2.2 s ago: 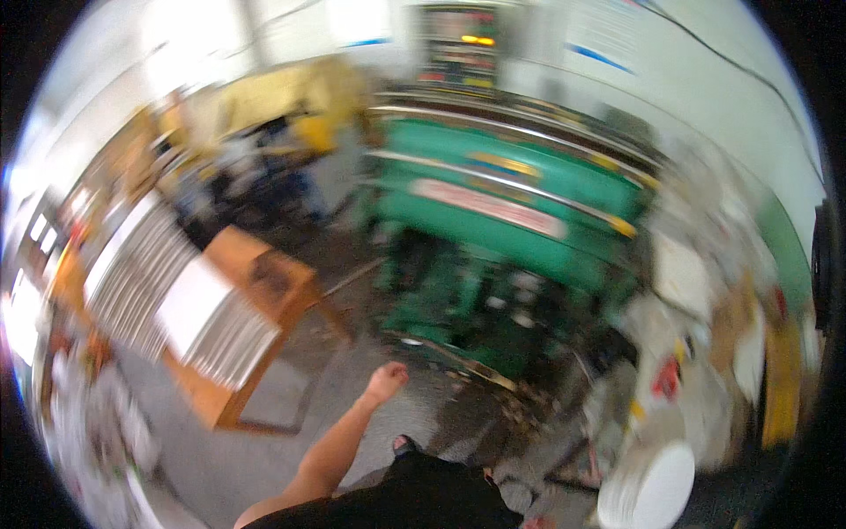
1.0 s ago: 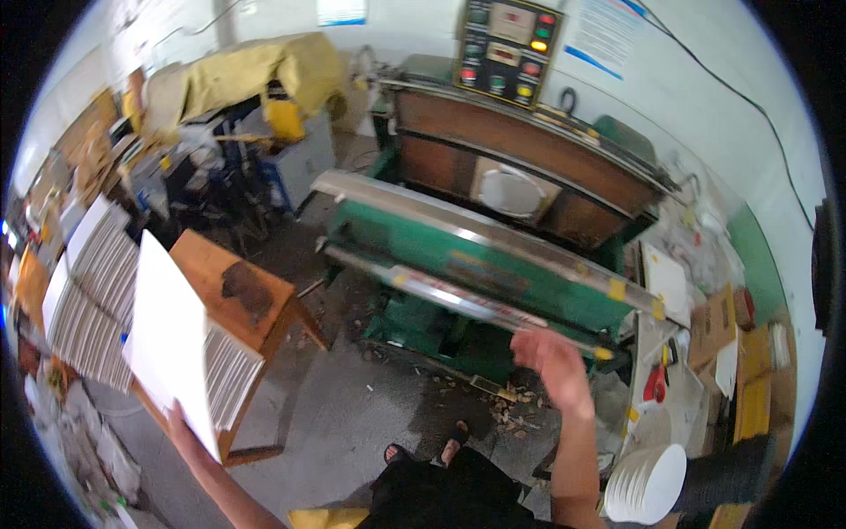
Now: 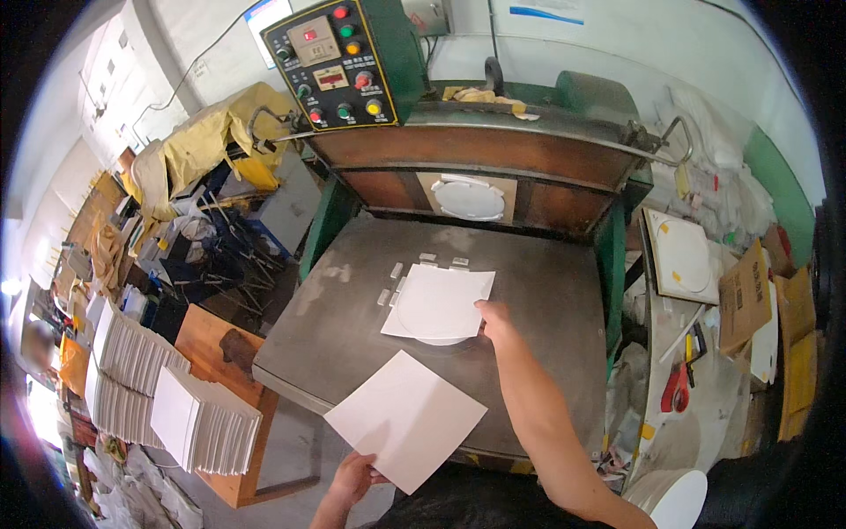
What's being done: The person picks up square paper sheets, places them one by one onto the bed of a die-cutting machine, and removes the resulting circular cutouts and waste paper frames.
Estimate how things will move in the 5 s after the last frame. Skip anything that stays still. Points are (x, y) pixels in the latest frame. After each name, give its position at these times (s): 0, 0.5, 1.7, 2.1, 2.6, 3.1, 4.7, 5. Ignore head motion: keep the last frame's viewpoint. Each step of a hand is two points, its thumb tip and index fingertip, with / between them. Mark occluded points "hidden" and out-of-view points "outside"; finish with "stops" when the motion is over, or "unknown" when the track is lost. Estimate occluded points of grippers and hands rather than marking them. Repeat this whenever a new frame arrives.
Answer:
white paper sheet with round cutout: (439, 304) (493, 287) (564, 476) (571, 523) (674, 524) (671, 518) (678, 504) (678, 504)
white paper sheet with round cutout: (406, 419) (431, 356) (437, 303) (440, 294) (440, 294) (440, 294) (440, 294) (434, 307)
white paper sheet with round cutout: (173, 414) (173, 414) hidden hidden hidden hidden (179, 460) (293, 450)
left hand: (372, 455)/(381, 448) (422, 389)/(428, 379) (495, 332)/(487, 306) (554, 481)/(563, 480) (654, 509)/(663, 497) (659, 511)/(657, 503) (189, 496)/(189, 487) (258, 485)/(257, 470)
right hand: (471, 303)/(473, 304) (538, 310)/(533, 303) outside/(564, 524) outside outside outside (460, 434)/(454, 429) (485, 314)/(489, 314)

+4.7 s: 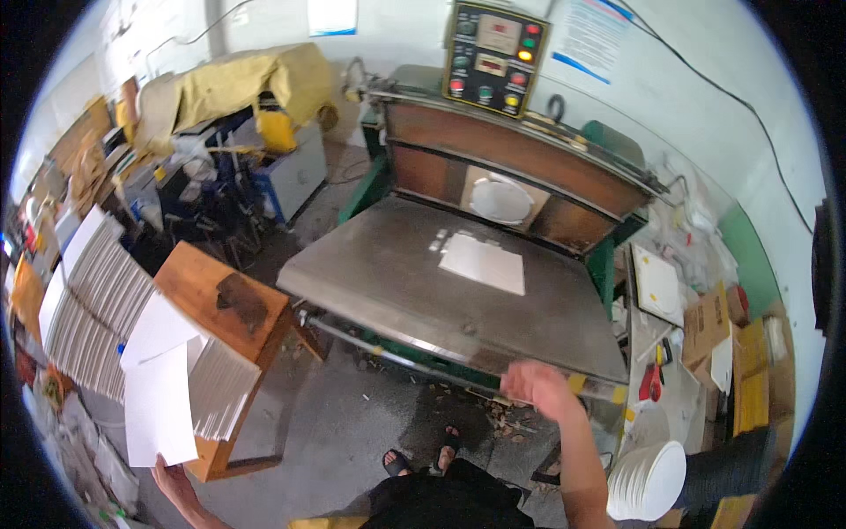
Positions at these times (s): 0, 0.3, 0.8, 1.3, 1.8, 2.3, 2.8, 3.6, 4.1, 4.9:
white paper sheet with round cutout: (484, 263) (476, 282) (507, 255) (616, 355) (605, 405) (599, 443) (671, 469) (661, 483) stops
white paper sheet with round cutout: (159, 407) (327, 403) (476, 341) (485, 287) (482, 281) (489, 276) stops
white paper sheet with round cutout: hidden (168, 350) (168, 350) (168, 350) (168, 350) (168, 350) (168, 350) (168, 350) (159, 367) (165, 384)
white paper offcut frame: hidden hidden hidden hidden hidden (615, 475) outside hidden hidden hidden
left hand: (161, 458)/(161, 446) (279, 445)/(270, 429) (450, 367)/(452, 364) (479, 320)/(470, 316) (520, 305)/(512, 287) (589, 398)/(585, 406) (657, 454)/(660, 446) (583, 449)/(579, 442) (192, 437)/(187, 435) (169, 451)/(166, 445)
right hand: (522, 382)/(510, 381) (515, 298)/(514, 300) (542, 274)/(537, 272) (635, 391)/(631, 383) (631, 445)/(631, 436) (599, 489)/(597, 482) outside (541, 512)/(536, 507) (512, 450)/(511, 450) (475, 464)/(475, 464)

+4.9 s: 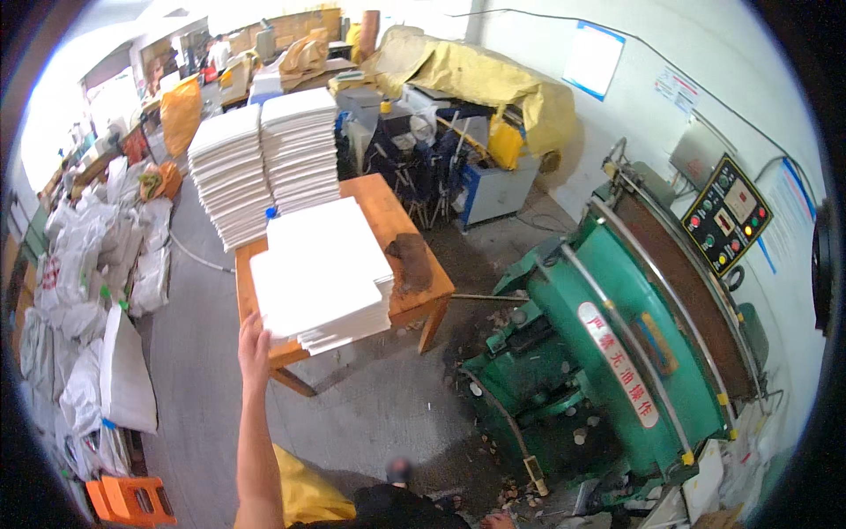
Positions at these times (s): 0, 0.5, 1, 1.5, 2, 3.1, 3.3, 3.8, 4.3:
white paper sheet with round cutout: (614, 377) (614, 377) (602, 377) (674, 423) (630, 521) outside outside outside hidden
white paper sheet with round cutout: (315, 275) (343, 264) (525, 455) (594, 392) (603, 380) (615, 371) stops
left hand: (261, 325)/(260, 318) (287, 298)/(292, 282) (484, 460)/(482, 449) (576, 409)/(578, 404) (606, 419)/(608, 400) outside outside outside (475, 443)/(474, 434)
right hand: (487, 515)/(485, 516) (587, 464)/(579, 458) (612, 398)/(608, 398) (664, 464)/(662, 456) outside unknown

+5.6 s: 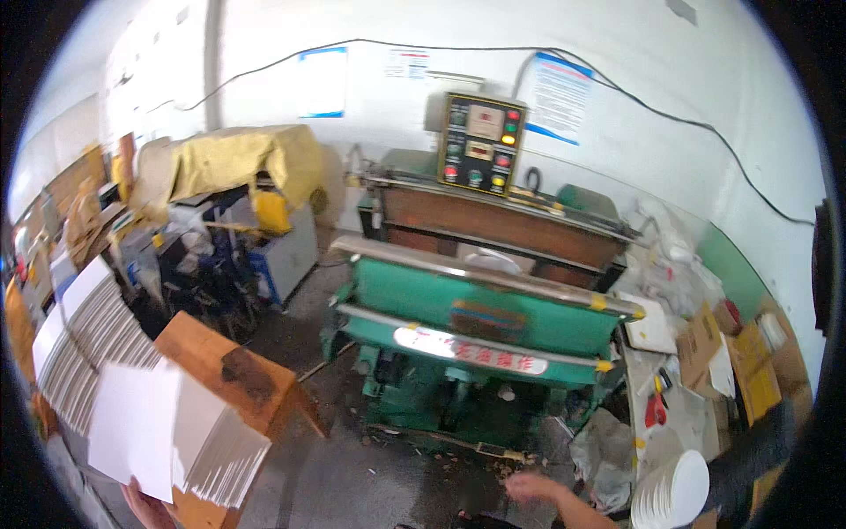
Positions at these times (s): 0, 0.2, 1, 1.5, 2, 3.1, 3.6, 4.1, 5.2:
white paper sheet with round cutout: (497, 332) (497, 332) (505, 326) (614, 400) (619, 420) (621, 485) (711, 477) (700, 493) hidden
white paper sheet with round cutout: (135, 428) (175, 349) (495, 413) (495, 350) (489, 346) (491, 335) stops
white paper sheet with round cutout: hidden hidden (200, 406) (200, 406) (200, 406) hidden hidden hidden (182, 415)
left hand: (132, 478)/(131, 466) (181, 419)/(188, 402) (465, 447)/(468, 445) (486, 376)/(484, 379) (531, 361)/(522, 348) (591, 469)/(595, 465) (685, 471)/(686, 464) (687, 463)/(682, 465) (200, 471)/(178, 471)
right hand: (507, 488)/(508, 492) (548, 386)/(536, 379) (534, 337)/(527, 337) (637, 429)/(637, 422) (638, 462)/(639, 459) (611, 523)/(603, 521) unknown

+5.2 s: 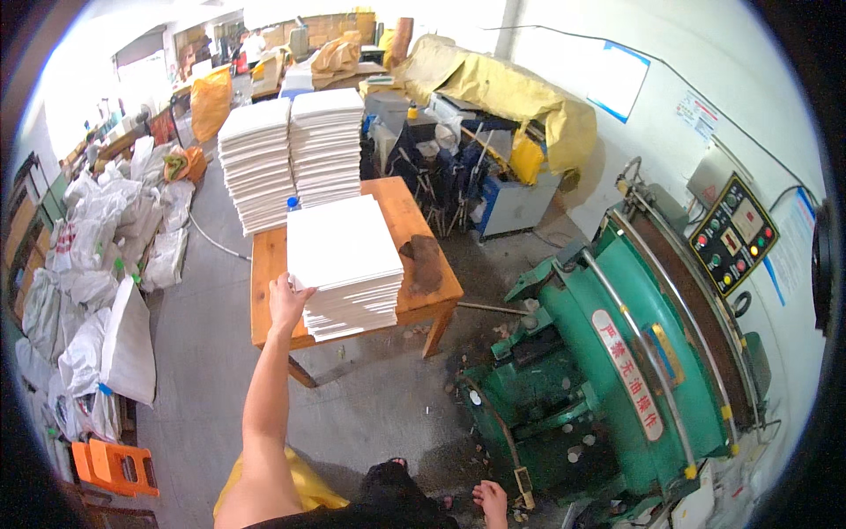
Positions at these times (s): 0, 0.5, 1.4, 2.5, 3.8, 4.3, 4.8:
white paper sheet with round cutout: (611, 387) (611, 387) (604, 393) (654, 523) outside hidden hidden
white paper sheet with round cutout: (341, 242) (329, 249) (531, 439) (597, 394) (628, 388) stops
left hand: (312, 291)/(289, 277) (271, 283)/(273, 284) (487, 444)/(486, 437) (607, 431)/(616, 415) outside outside outside
right hand: (485, 485)/(482, 486) (458, 507)/(457, 502) (609, 413)/(604, 413) outside outside outside outside

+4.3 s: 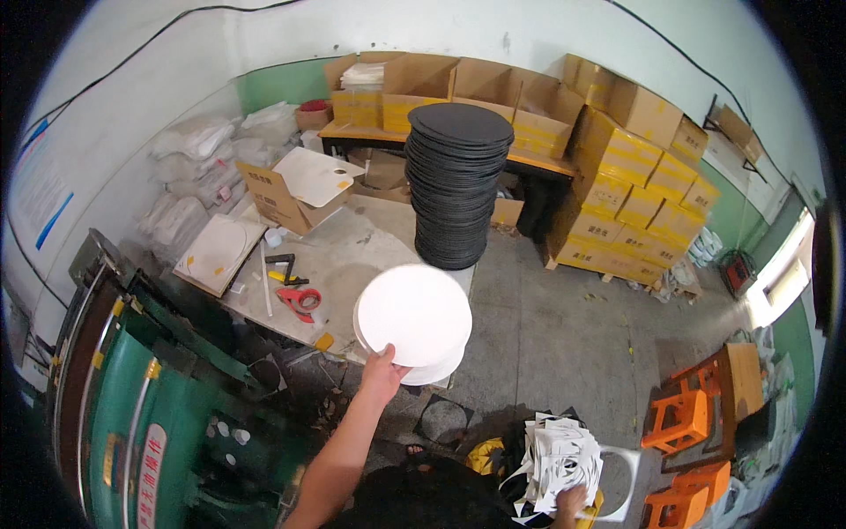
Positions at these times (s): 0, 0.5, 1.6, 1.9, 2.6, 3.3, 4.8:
white paper sheet with round cutout: (158, 483) (158, 483) (158, 483) (158, 483) (135, 442) (240, 447) (415, 317)
white square paper sheet: hidden hidden hidden hidden (182, 520) (174, 498) (163, 473)
left hand: (391, 343)/(393, 335) (327, 407)/(327, 403) unknown
right hand: (570, 490)/(585, 484) (452, 420)/(450, 424) outside/(351, 528) (208, 474)/(212, 473) (172, 413)/(173, 413) (299, 415)/(293, 400) (554, 477)/(563, 474)

